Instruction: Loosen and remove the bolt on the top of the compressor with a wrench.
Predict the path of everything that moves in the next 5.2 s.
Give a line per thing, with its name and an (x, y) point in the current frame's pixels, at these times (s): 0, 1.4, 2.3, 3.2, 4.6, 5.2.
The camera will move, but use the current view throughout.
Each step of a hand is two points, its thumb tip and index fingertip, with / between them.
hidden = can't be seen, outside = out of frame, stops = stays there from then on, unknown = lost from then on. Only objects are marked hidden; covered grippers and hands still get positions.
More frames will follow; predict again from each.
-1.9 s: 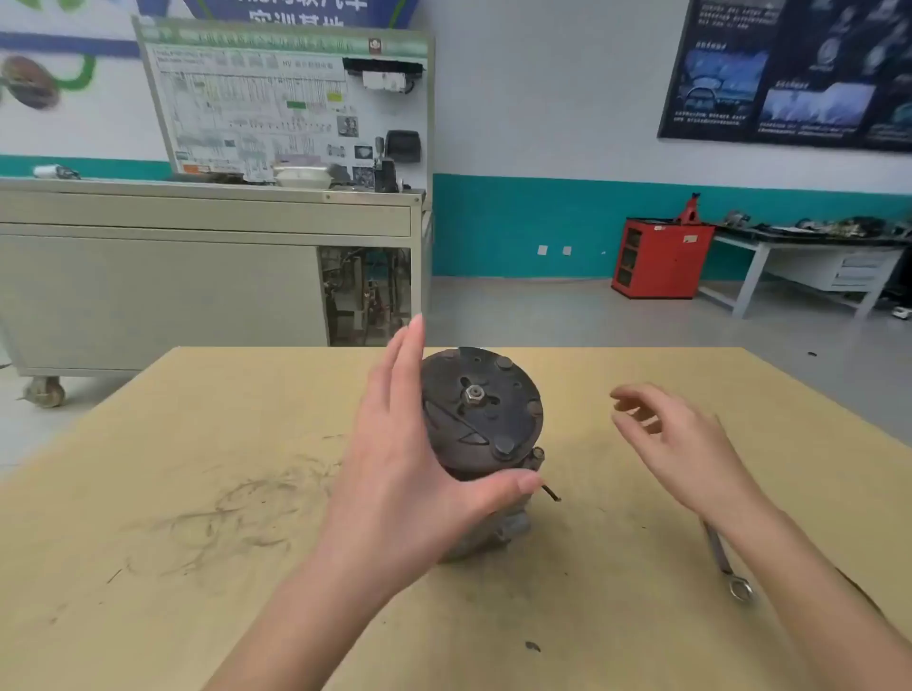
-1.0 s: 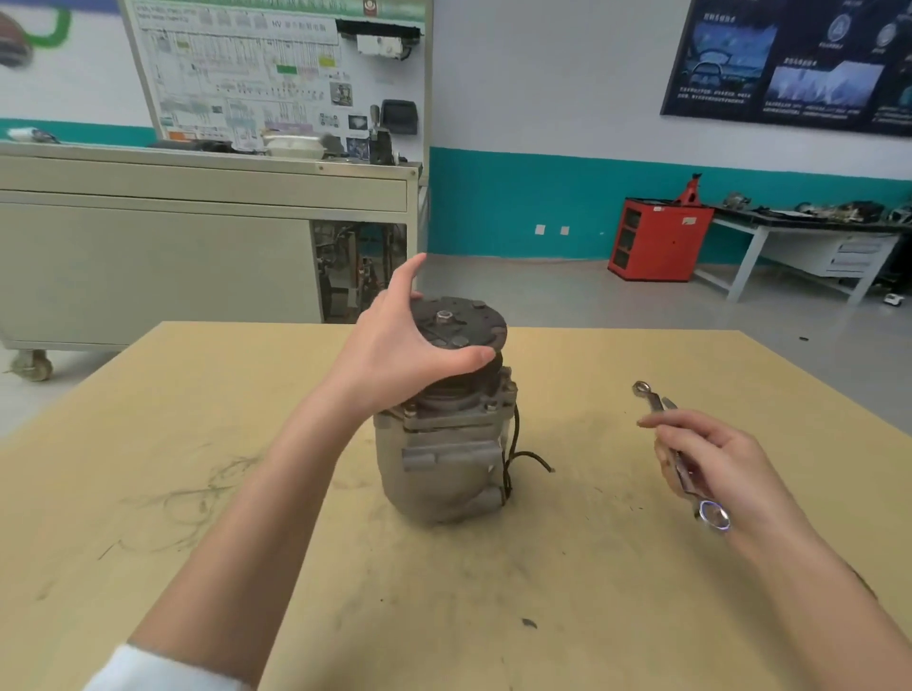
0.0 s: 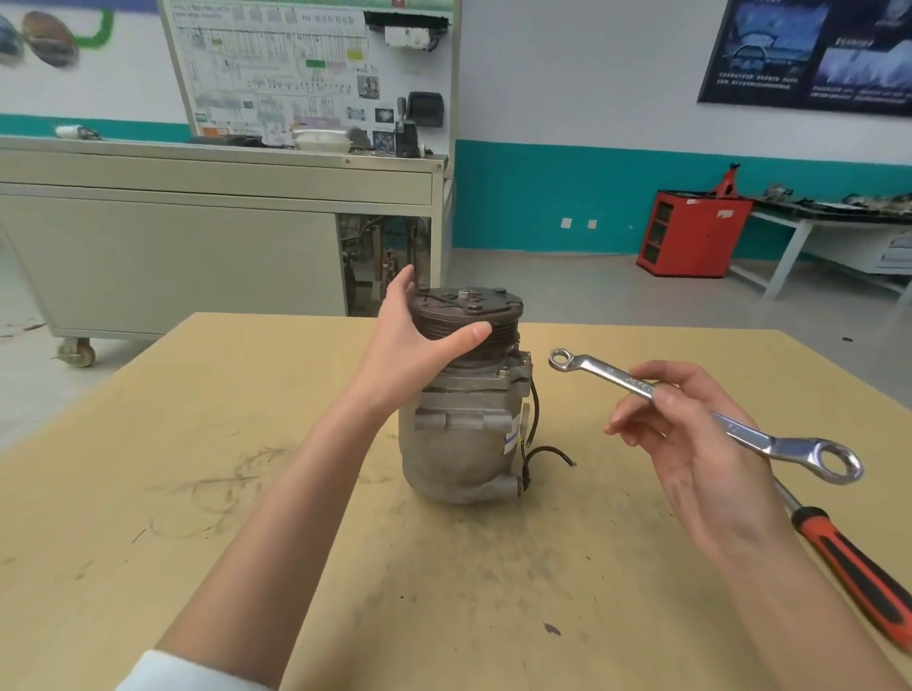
silver offset ring wrench: (691, 410) (560, 313) (554, 315) (571, 315) (570, 330) (545, 310)
left hand: (485, 322)/(411, 259) (478, 329)/(429, 275) stops
right hand: (649, 390)/(630, 376) (549, 324)/(553, 333) (579, 336)/(564, 325) (616, 296)/(604, 305) (588, 356)/(558, 366) (595, 316)/(556, 337)

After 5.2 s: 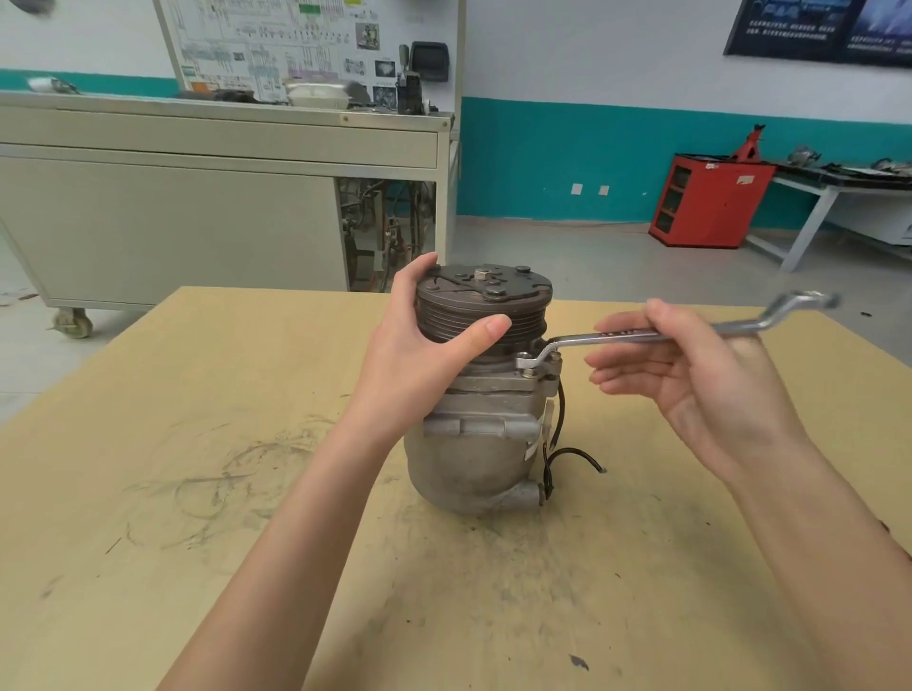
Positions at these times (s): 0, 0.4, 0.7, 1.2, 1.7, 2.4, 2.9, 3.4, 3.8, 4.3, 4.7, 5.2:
silver offset ring wrench: (663, 335) (680, 372) (640, 320) (691, 388) (616, 327) (689, 383) (677, 333) (658, 345) (677, 314) (607, 321) (684, 358) (652, 315)
right hand: (644, 304)/(597, 331) (640, 353)/(603, 357) (623, 304)/(599, 321) (640, 357)/(598, 374) (592, 301)/(584, 324) (619, 356)/(595, 357) (636, 313)/(601, 331) (614, 332)/(589, 341) (636, 295)/(603, 317) (586, 310)/(570, 323) (627, 335)/(596, 348) (615, 303)/(590, 320)

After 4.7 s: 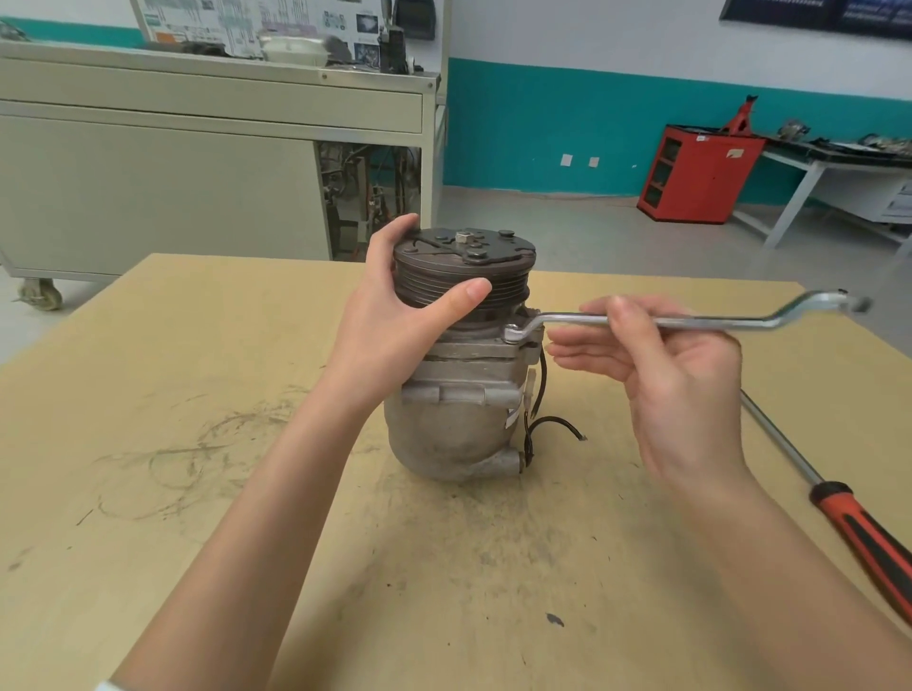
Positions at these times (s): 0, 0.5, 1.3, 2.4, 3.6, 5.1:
silver offset ring wrench: (667, 322) (637, 280) (625, 275) (696, 292) (670, 310) (666, 332)
right hand: (611, 300)/(578, 313) (600, 268)/(574, 285) (594, 258)/(568, 279) (636, 261)/(617, 290) (610, 277)/(579, 301) (612, 304)/(576, 316)

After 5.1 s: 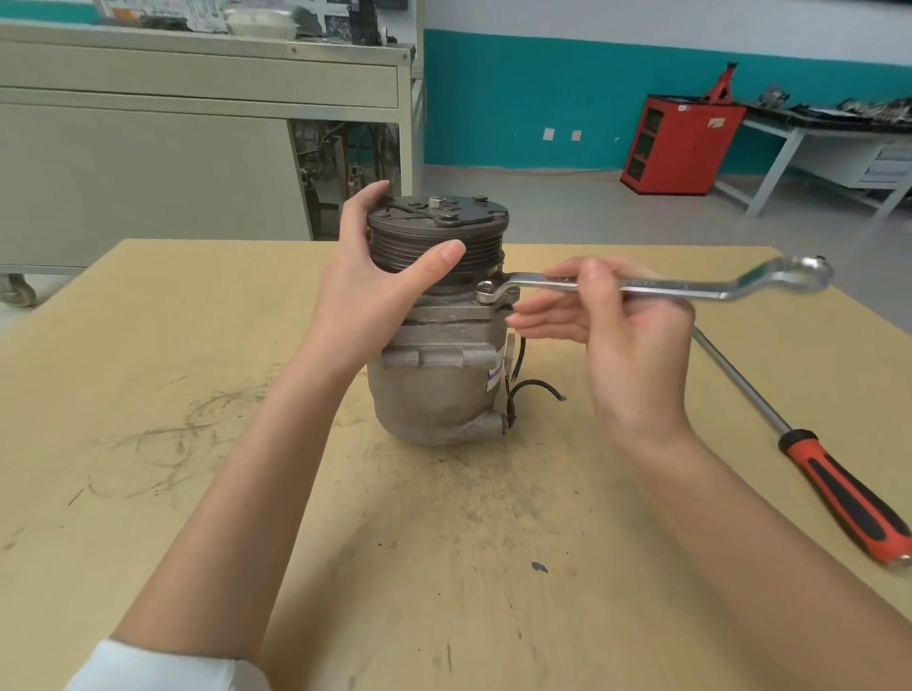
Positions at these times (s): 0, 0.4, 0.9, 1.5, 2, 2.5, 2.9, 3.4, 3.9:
silver offset ring wrench: (631, 286) (545, 256) (604, 318) (571, 228) (618, 311) (540, 238) (658, 211) (623, 305) (580, 223)
right hand: (580, 262)/(547, 276) (532, 237)/(524, 255) (538, 291)/(519, 279) (554, 210)/(540, 222) (553, 278)/(535, 275) (524, 226)/(514, 239) (619, 178)/(572, 221) (565, 274)/(537, 285) (568, 202)/(549, 219)

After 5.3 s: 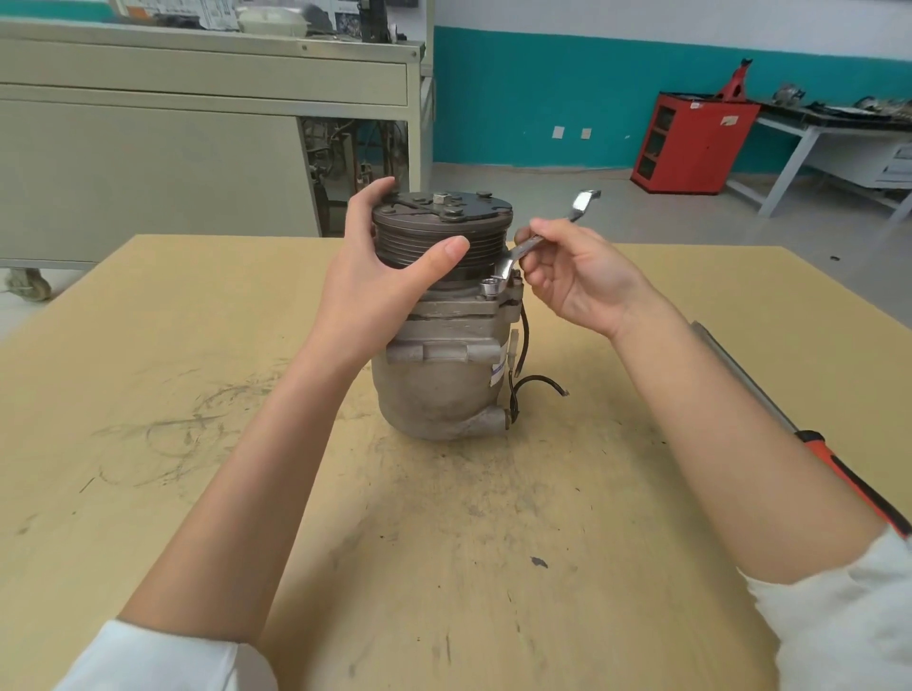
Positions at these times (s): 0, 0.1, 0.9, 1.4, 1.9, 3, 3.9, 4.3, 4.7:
silver offset ring wrench: (540, 238) (563, 220) (628, 304) (638, 260) (598, 249) (614, 257) (615, 290) (610, 311) (604, 253)
right hand: (525, 223)/(516, 239) (551, 198)/(538, 215) (571, 269)/(550, 271) (590, 241)/(557, 255) (572, 238)/(547, 252) (585, 241)/(553, 252) (562, 267)/(550, 259) (548, 281)/(541, 283) (582, 235)/(558, 249)

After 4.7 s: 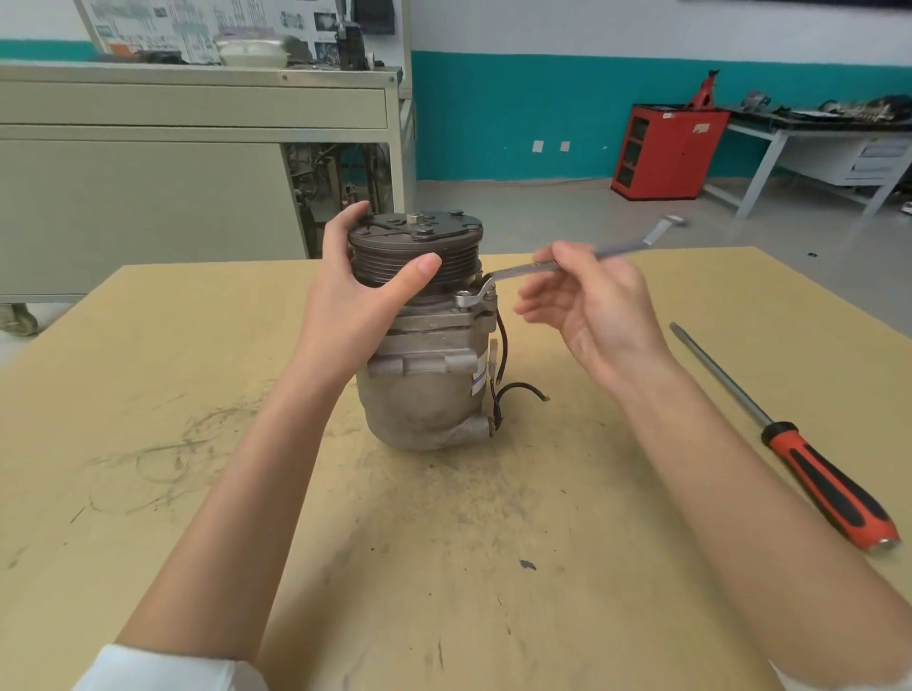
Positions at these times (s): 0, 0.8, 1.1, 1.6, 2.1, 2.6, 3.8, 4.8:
silver offset ring wrench: (570, 262) (559, 306) (596, 274) (569, 190) (579, 304) (536, 215) (576, 211) (540, 262)
right hand: (549, 247)/(527, 261) (513, 278)/(501, 284) (558, 253)/(532, 274) (563, 157)/(528, 196) (536, 277)/(514, 285) (537, 185)/(512, 211) (566, 182)/(533, 217) (532, 250)/(515, 264)

